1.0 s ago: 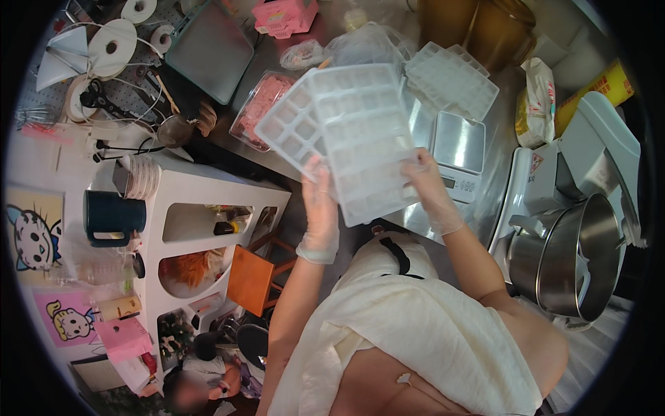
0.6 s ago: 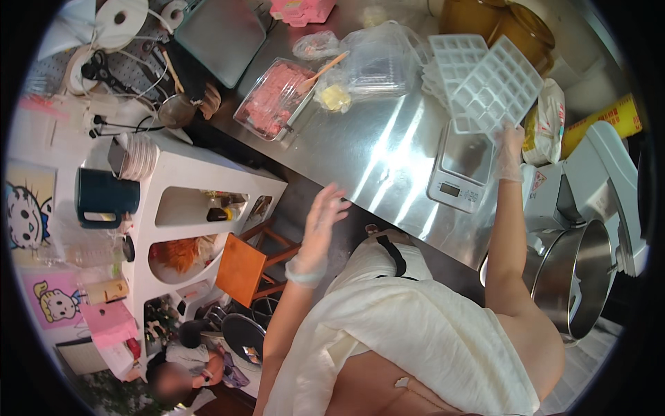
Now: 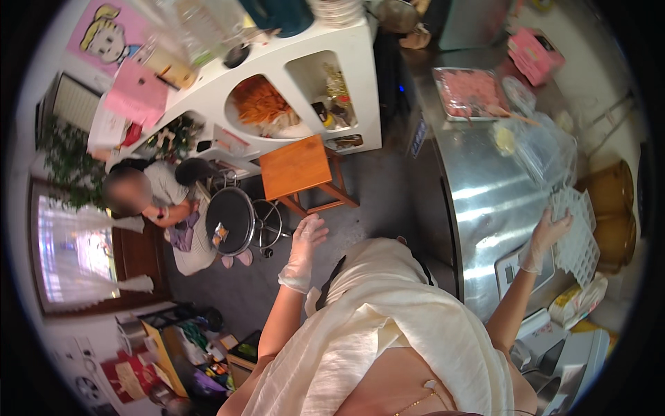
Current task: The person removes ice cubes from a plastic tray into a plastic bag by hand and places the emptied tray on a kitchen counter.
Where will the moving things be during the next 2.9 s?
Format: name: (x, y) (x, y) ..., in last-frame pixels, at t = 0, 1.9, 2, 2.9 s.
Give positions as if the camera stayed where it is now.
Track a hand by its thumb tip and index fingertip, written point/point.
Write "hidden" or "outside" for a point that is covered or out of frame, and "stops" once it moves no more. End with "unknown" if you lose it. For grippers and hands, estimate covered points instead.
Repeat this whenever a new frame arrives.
left hand: (313, 220)/(317, 216) (379, 325)/(384, 323) (375, 325)/(381, 323) (334, 323)/(352, 312)
right hand: (550, 207)/(569, 209) (298, 77)/(288, 70) (295, 94)/(283, 85) (323, 186)/(320, 184)

